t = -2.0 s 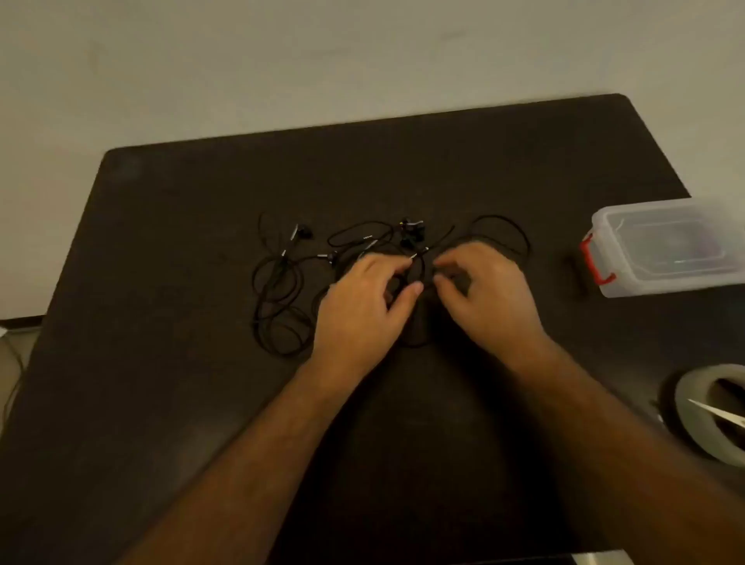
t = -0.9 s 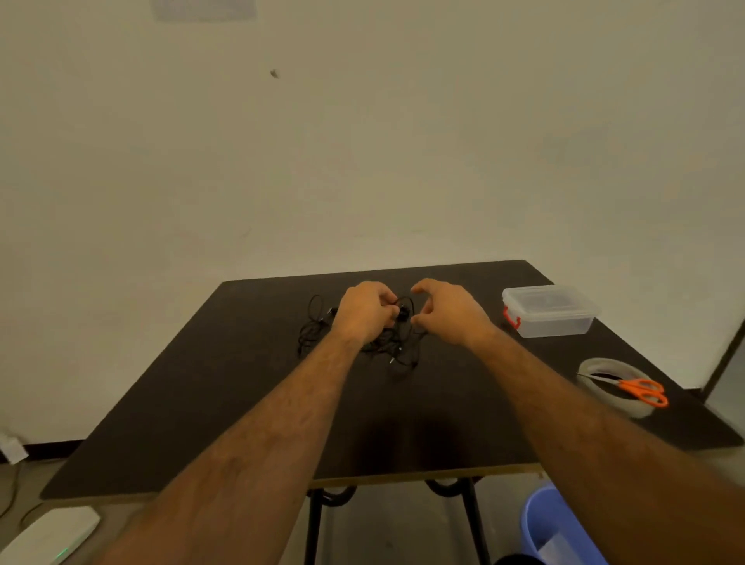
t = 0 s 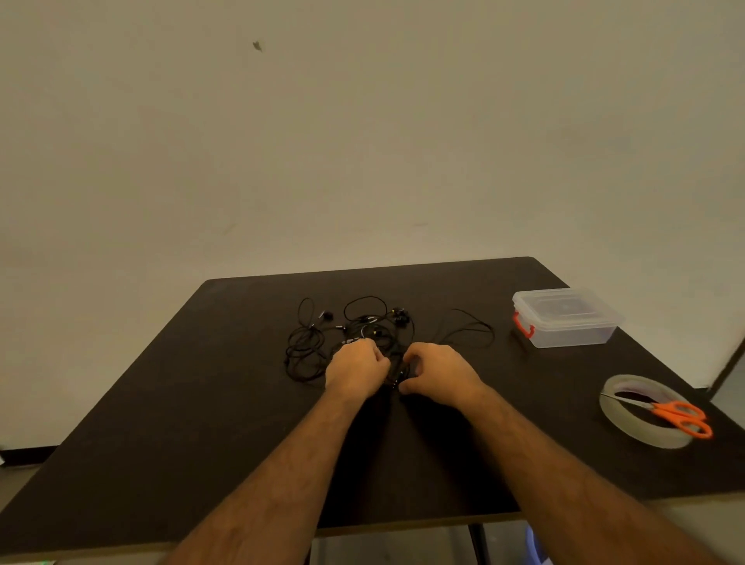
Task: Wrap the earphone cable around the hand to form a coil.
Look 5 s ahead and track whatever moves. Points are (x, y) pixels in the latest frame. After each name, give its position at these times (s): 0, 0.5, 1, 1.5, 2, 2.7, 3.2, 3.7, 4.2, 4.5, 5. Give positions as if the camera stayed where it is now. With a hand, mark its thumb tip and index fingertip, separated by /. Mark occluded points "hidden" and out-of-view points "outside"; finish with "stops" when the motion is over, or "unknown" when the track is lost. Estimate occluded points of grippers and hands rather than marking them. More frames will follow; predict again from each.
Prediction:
black wired earphones: (398, 373) (420, 323) (480, 223) hidden hidden hidden hidden hidden hidden hidden hidden
left hand: (380, 357)/(380, 363) (403, 264)/(409, 275) (428, 62)/(448, 85) unknown
right hand: (399, 385)/(402, 360) (423, 338)/(428, 298) (470, 258)/(452, 270) unknown

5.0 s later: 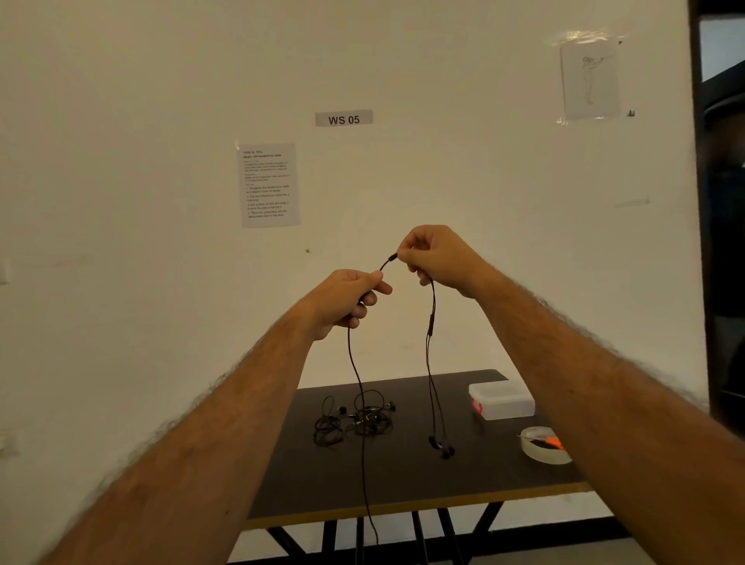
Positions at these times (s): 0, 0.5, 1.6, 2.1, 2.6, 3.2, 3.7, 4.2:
black wired earphones: (391, 259) (390, 270) (401, 274) (408, 258) (396, 276) (391, 286) (386, 307) (388, 300)
left hand: (379, 271)/(390, 293) (384, 265)/(392, 288) (381, 272)/(393, 290) (385, 278)/(396, 301) (386, 286)/(394, 307) (382, 278)/(393, 310) (369, 259)/(403, 316) (364, 260)/(384, 316)
right hand: (403, 254)/(402, 258) (392, 268)/(395, 270) (412, 270)/(408, 257) (440, 237)/(435, 239) (409, 266)/(409, 271) (407, 274)/(407, 277) (394, 306)/(389, 300) (396, 295)/(393, 285)

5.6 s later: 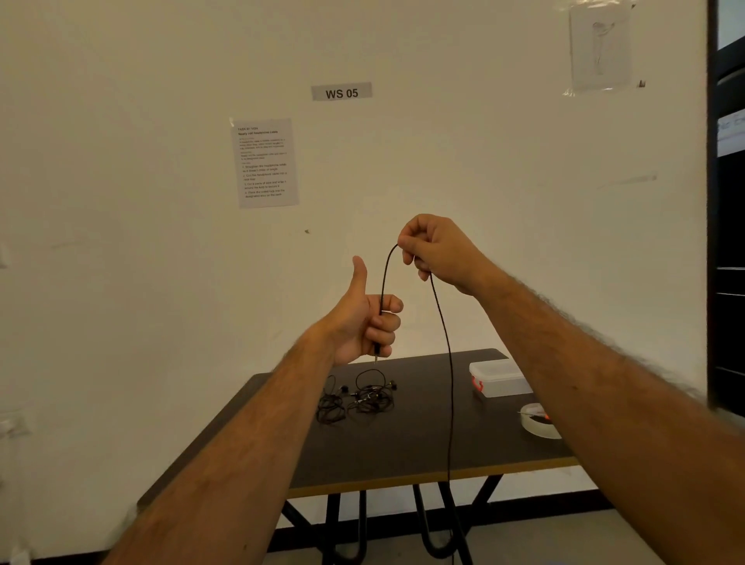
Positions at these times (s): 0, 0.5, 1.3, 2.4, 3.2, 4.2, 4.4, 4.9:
black wired earphones: (390, 256) (406, 307) (377, 464) (394, 530) (368, 503) (385, 489) (387, 483) (383, 480)
left hand: (356, 255)/(390, 312) (386, 274)/(419, 332) (361, 369)/(381, 404) (374, 483)/(400, 558) (328, 437)/(388, 464) (371, 427)/(410, 505) (365, 423)/(396, 494) (348, 410)/(395, 469)
right hand: (404, 239)/(403, 245) (402, 275)/(401, 280) (385, 483)/(379, 484) (402, 508)/(394, 501) outside (402, 465)/(386, 465) (394, 457)/(389, 446) (385, 491)/(384, 508)

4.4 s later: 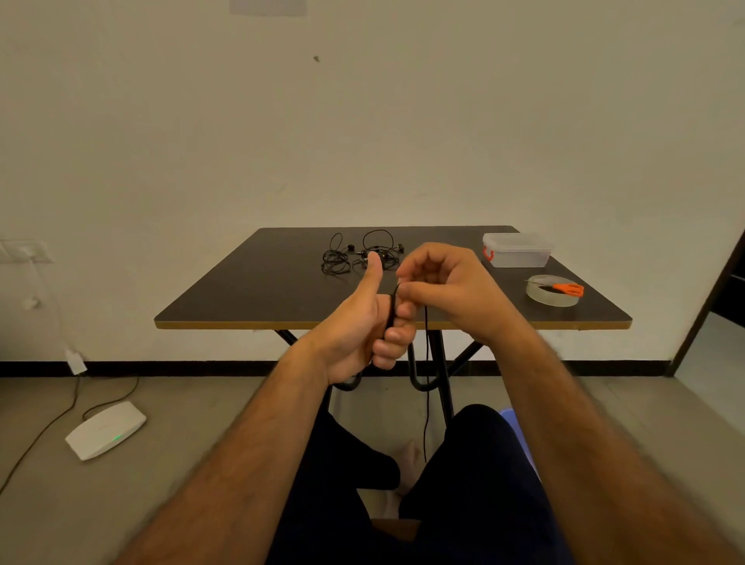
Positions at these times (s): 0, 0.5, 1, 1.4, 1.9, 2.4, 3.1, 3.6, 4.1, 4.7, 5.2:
black wired earphones: (392, 310) (389, 306) (361, 282) (376, 305) (392, 303) (387, 300) (372, 274) (381, 263) (391, 267) (385, 224) (373, 252)
left hand: (375, 251)/(401, 319) (358, 232)/(405, 292) (329, 213)/(394, 248) (366, 236)/(425, 301) (385, 244)/(396, 312) (365, 227)/(416, 284) (353, 209)/(400, 217) (370, 196)/(414, 210) (381, 214)/(423, 221) (379, 155)/(402, 143) (370, 187)/(369, 171)
right hand: (402, 289)/(399, 278) (389, 319)/(387, 330) (392, 354)/(371, 340) (406, 303)/(394, 303) (409, 283)/(395, 280) (394, 299)/(387, 305) (388, 355)/(373, 352) (388, 321)/(375, 324) (391, 328)/(380, 332) (390, 298)/(377, 304) (406, 271)/(393, 273)

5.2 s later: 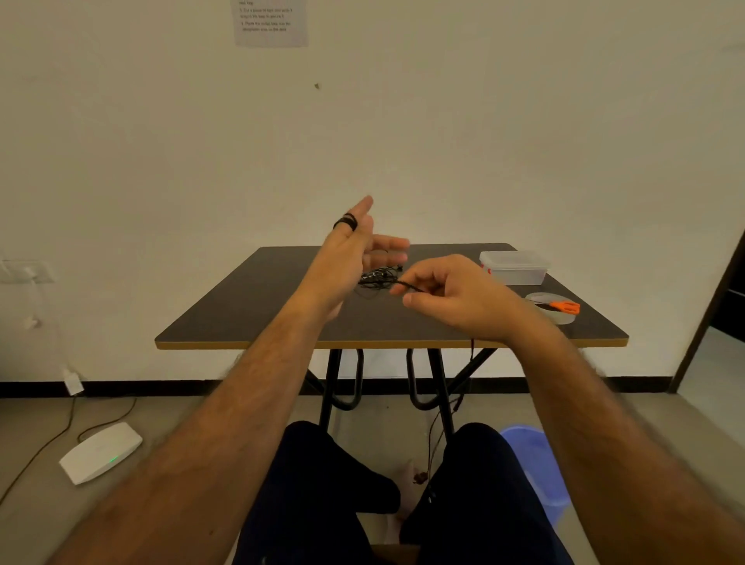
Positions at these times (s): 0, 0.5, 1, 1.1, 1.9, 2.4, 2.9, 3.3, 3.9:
black wired earphones: (370, 275) (401, 304) (410, 283) (405, 276) (381, 294) (424, 307) (404, 278) (387, 277) (400, 309)
left hand: (367, 214)/(366, 197) (397, 234)/(428, 303) (386, 208)/(435, 263) (377, 203)/(428, 246) (387, 233)/(422, 275) (406, 236)/(441, 308) (387, 217)/(418, 254) (376, 223)/(402, 254) (396, 259)/(421, 309)
right hand: (403, 294)/(390, 296) (420, 253)/(411, 249) (407, 292)/(399, 302) (403, 300)/(389, 316) (420, 302)/(406, 298) (435, 263)/(430, 257) (411, 309)/(405, 323) (397, 318)/(398, 284) (412, 313)/(417, 261)

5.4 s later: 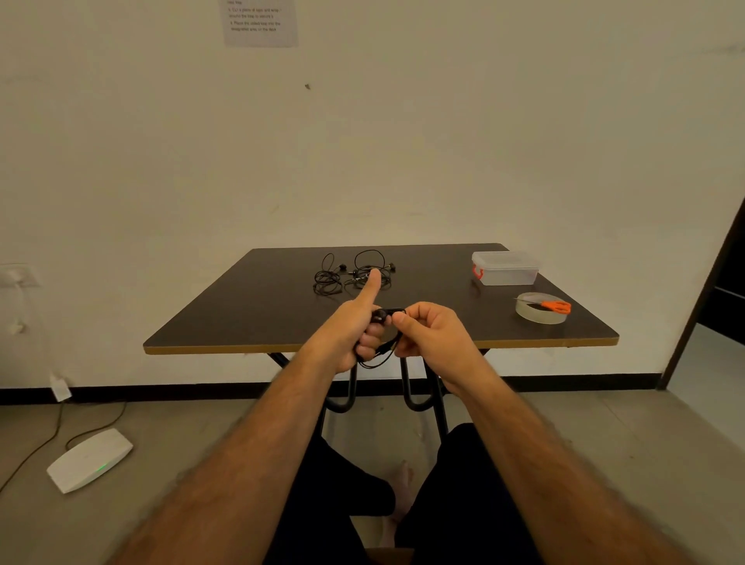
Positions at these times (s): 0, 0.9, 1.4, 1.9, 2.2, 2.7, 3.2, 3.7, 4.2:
black wired earphones: (382, 334) (394, 313) (401, 301) (388, 248) (407, 300) (411, 315) (406, 318) stops
left hand: (380, 269)/(381, 321) (391, 305)/(402, 309) (401, 296)/(408, 295) (382, 237)/(387, 241) (396, 293)/(401, 293) (406, 309)/(396, 297) (394, 302)/(376, 318) (394, 307)/(386, 320) (396, 307)/(385, 316)
right hand: (394, 313)/(394, 325) (403, 291)/(402, 301) (405, 277)/(402, 285) (393, 229)/(395, 238) (410, 284)/(411, 290) (416, 302)/(417, 307) stops

